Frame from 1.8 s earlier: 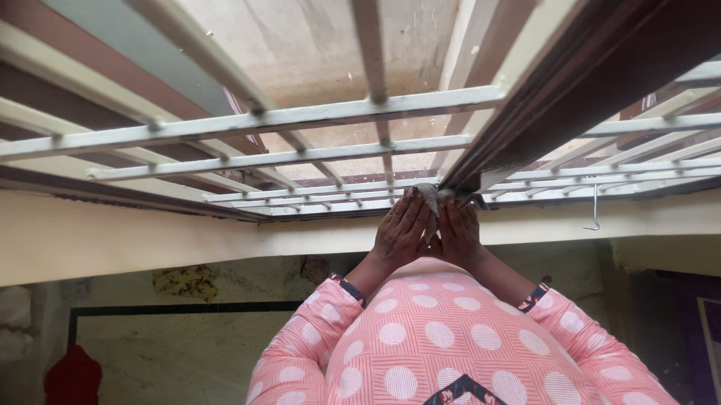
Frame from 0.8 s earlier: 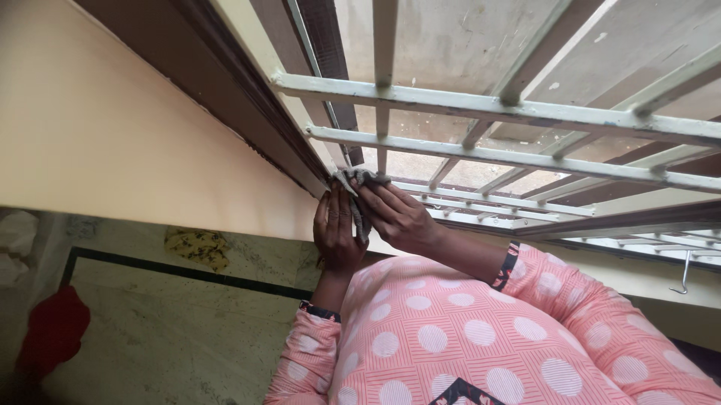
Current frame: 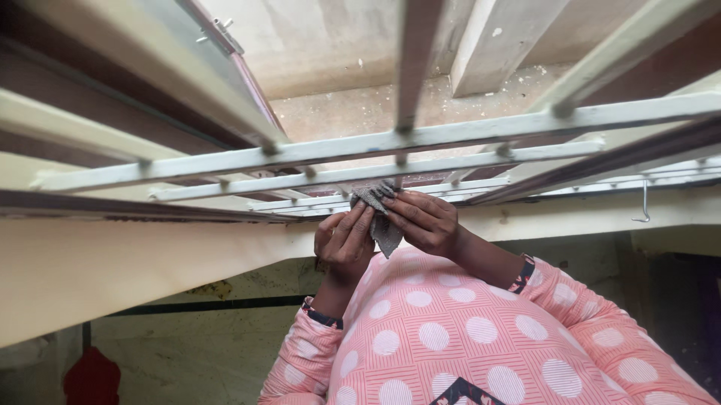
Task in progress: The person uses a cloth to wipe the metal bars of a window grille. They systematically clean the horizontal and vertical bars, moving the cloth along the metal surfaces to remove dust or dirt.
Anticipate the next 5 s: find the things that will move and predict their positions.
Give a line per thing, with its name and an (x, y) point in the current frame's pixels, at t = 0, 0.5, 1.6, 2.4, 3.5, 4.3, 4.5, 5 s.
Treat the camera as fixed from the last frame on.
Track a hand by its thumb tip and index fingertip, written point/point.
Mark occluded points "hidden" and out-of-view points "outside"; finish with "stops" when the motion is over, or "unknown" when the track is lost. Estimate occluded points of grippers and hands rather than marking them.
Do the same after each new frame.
grey cloth: (380, 210) (467, 190) (340, 208) (350, 205) (447, 152) (436, 172) (438, 160) (444, 158)
left hand: (365, 215)/(369, 205) (451, 195)/(461, 183) (325, 213)/(329, 201) (344, 208)/(341, 197) (432, 177)/(410, 139) (431, 179)/(424, 142) (428, 176)/(425, 135) (444, 167)/(436, 126)
right hand: (398, 220)/(388, 209) (470, 201)/(476, 194) (360, 210)/(341, 199) (372, 210)/(353, 196) (465, 166)/(479, 128) (452, 172)/(445, 146) (455, 163)/(451, 137) (459, 159)/(457, 141)

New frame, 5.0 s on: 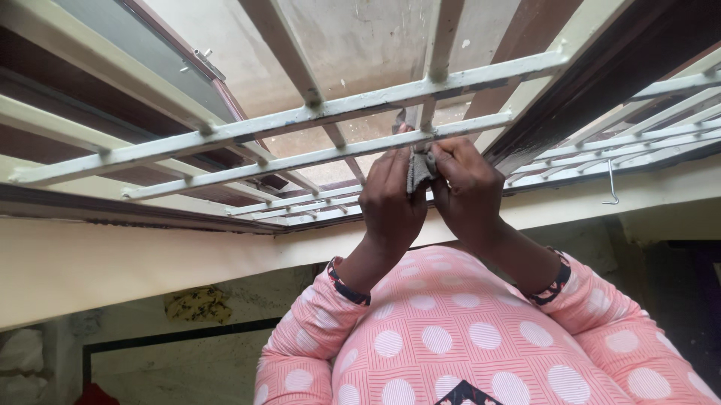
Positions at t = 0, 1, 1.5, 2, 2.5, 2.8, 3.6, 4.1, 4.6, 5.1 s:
grey cloth: (419, 166) (376, 168) (369, 192) (326, 176) (326, 186) (303, 219) (287, 207) (266, 231) (246, 193) (277, 199)
left hand: (421, 175)/(410, 136) (378, 189)/(349, 152) (371, 214)/(347, 184) (332, 194)/(297, 162) (331, 206)/(315, 178) (304, 238)/(281, 212) (288, 210)/(271, 186) (260, 246)/(241, 223) (248, 214)/(234, 206) (295, 230)/(276, 214)
right hand: (434, 166)/(431, 150) (381, 165)/(379, 140) (390, 200)/(376, 177) (325, 178)/(324, 147) (347, 198)/(335, 174) (335, 222)/(319, 200) (308, 212)/(292, 182) (300, 240)/(282, 221) (269, 236)/(243, 217) (303, 230)/(282, 217)

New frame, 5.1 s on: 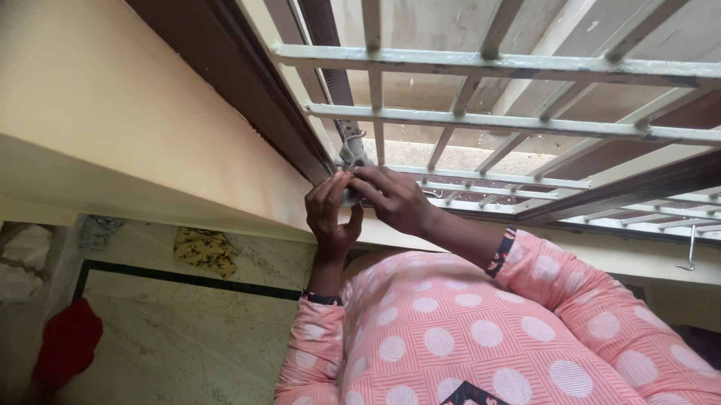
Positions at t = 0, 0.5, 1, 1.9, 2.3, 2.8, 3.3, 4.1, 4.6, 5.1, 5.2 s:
grey cloth: (351, 161) (408, 180) (385, 178) (405, 183) (494, 185) (463, 189) (352, 188) (524, 188) (480, 187) (337, 184) (340, 182)
left hand: (358, 196)/(348, 174) (395, 187)/(389, 174) (373, 187)/(359, 183) (399, 189)/(402, 181) (473, 193)/(490, 182) (450, 194)/(462, 187) (339, 195)/(349, 184) (499, 193)/(520, 184) (462, 198)/(475, 183) (335, 192)/(334, 178) (335, 191)/(335, 177)
right hand: (365, 198)/(352, 178) (434, 186)/(435, 169) (408, 194)/(403, 178) (425, 197)/(415, 188) (499, 196)/(494, 193) (477, 199)/(469, 195) (381, 202)/(365, 191) (531, 198)/(526, 199) (489, 197)/(487, 193) (359, 198)/(348, 181) (361, 196)/(347, 179)

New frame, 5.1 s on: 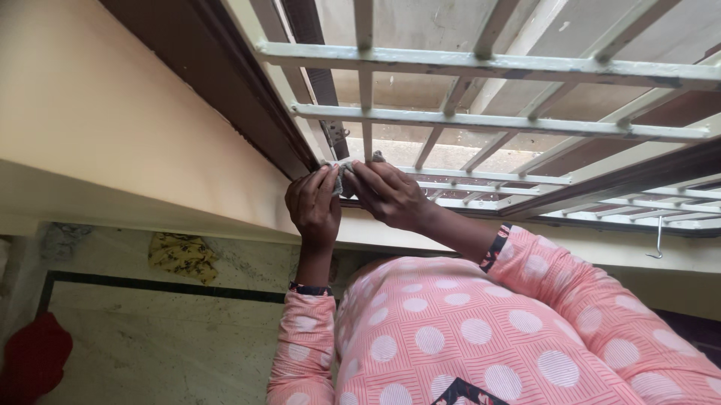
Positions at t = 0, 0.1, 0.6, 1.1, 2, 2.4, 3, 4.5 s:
grey cloth: (342, 174) (346, 172) (454, 179) (524, 184) (378, 187) (396, 187) (519, 190) (406, 189)
left hand: (339, 183)/(339, 168) (340, 181)/(340, 167) (437, 184)/(451, 172) (508, 186)/(529, 176) (362, 191)/(371, 180) (387, 189)/(393, 181) (498, 192)/(514, 184) (398, 189)/(404, 183)
right hand: (365, 189)/(354, 171) (367, 186)/(354, 169) (475, 193)/(463, 180) (537, 193)/(532, 188) (400, 200)/(387, 186) (419, 202)/(407, 188) (521, 202)/(521, 195) (422, 203)/(414, 193)

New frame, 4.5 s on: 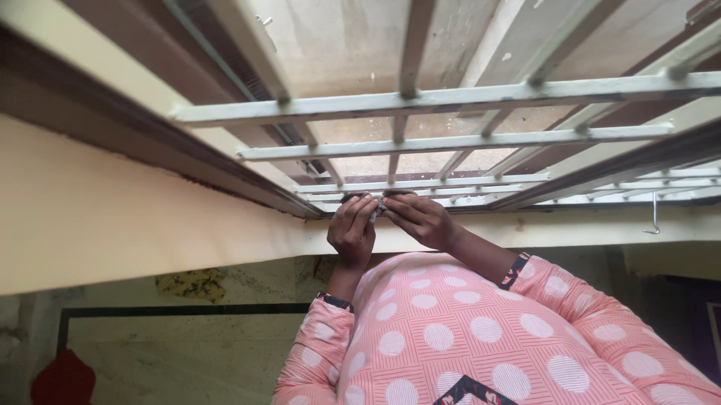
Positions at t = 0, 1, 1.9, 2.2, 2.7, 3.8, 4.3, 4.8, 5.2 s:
grey cloth: (379, 206) (454, 200) (451, 204) (443, 201) (446, 203) (435, 202) (442, 203) (431, 202) (409, 206)
left hand: (371, 207)/(375, 200) (435, 212)/(445, 202) (451, 210)/(441, 202) (442, 203)/(435, 198) (439, 197)/(436, 187) (448, 208)/(429, 188) (454, 212)/(440, 202) (437, 218)/(421, 196) (399, 211)/(385, 192)
right hand: (397, 217)/(388, 208) (467, 210)/(461, 207) (449, 221)/(454, 189) (440, 224)/(435, 206) (453, 197)/(451, 191) (439, 204)/(440, 200) (445, 198)/(449, 205) (439, 206)/(439, 204) (422, 208)/(416, 208)

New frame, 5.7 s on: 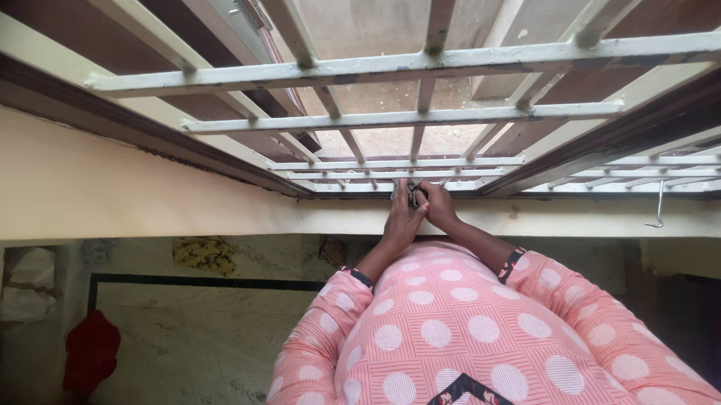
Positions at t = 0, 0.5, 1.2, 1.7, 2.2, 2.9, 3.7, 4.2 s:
grey cloth: (413, 192) (414, 191) (370, 191) (374, 185) (383, 193) (352, 187) (347, 202) (335, 201)
left hand: (425, 201)/(399, 177) (426, 205)/(399, 179) (379, 209)/(352, 185) (392, 202)/(364, 179) (393, 203)/(363, 179) (355, 198)/(339, 177) (360, 232)/(324, 205) (347, 222)/(321, 200)
right hand: (415, 191)/(416, 194) (416, 190)/(416, 195) (385, 200)/(379, 197) (380, 195)/(377, 184) (385, 193)/(385, 192) (356, 201)/(358, 181) (362, 220)/(365, 193) (345, 217)/(346, 204)

